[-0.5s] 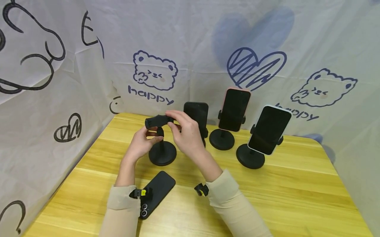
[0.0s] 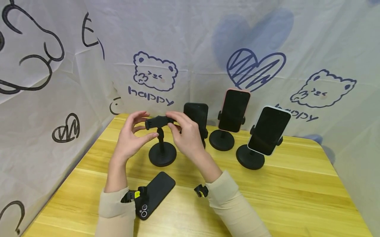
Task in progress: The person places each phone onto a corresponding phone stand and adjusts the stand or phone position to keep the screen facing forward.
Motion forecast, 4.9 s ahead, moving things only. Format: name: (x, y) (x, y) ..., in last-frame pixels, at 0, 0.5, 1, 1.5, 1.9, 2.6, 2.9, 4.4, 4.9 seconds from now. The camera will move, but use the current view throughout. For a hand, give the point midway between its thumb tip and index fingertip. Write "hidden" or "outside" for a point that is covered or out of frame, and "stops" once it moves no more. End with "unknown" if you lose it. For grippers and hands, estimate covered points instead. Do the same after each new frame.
black smartphone: (156, 195) (156, 195) (156, 195) (156, 195) (156, 195) (156, 195) (156, 195) (154, 193) (158, 179)
left hand: (152, 123) (153, 124) (153, 123) (153, 122) (153, 123) (153, 136) (163, 161) (162, 180) (165, 168)

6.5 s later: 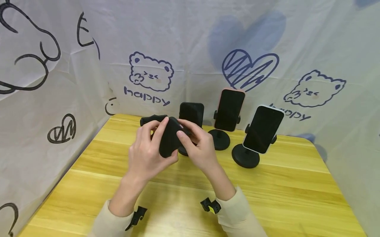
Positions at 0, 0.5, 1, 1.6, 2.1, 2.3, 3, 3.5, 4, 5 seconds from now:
black smartphone: (169, 138) (183, 137) (187, 136) (185, 137) (185, 140) (185, 140) (184, 141) (184, 141) (186, 138) (194, 124)
left hand: (172, 134) (185, 135) (188, 135) (178, 136) (175, 136) (172, 135) (173, 136) (176, 140) (175, 137) (181, 133)
right hand: (177, 126) (190, 132) (194, 132) (193, 138) (192, 142) (194, 138) (197, 134) (194, 137) (197, 135) (205, 127)

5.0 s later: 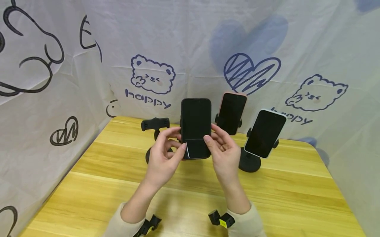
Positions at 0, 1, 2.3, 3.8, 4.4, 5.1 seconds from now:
black smartphone: (196, 128) (200, 136) (186, 114) (166, 101) (163, 100) (162, 101)
left hand: (183, 137) (181, 139) (153, 121) (147, 123) (146, 124) (144, 125)
right hand: (206, 131) (203, 136) (190, 117) (170, 103) (168, 99) (167, 100)

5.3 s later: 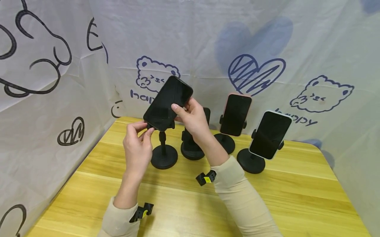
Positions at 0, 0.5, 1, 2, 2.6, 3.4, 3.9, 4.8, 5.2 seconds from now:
black smartphone: (168, 103) (168, 102) (168, 102) (169, 103) (168, 103) (164, 107) stops
right hand: (173, 101) (171, 102) (172, 106) (174, 110) (173, 109) (169, 109) (169, 93) stops

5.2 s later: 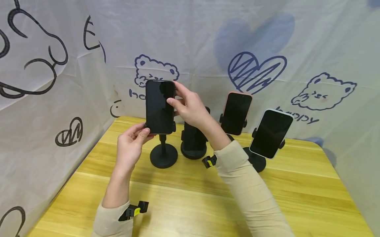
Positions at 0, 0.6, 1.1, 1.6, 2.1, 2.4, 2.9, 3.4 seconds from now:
black smartphone: (160, 107) (160, 107) (160, 112) (160, 113) (161, 116) (161, 116) (161, 118) (160, 120)
right hand: (169, 93) (169, 94) (169, 98) (169, 99) (170, 102) (171, 102) (171, 104) (169, 106)

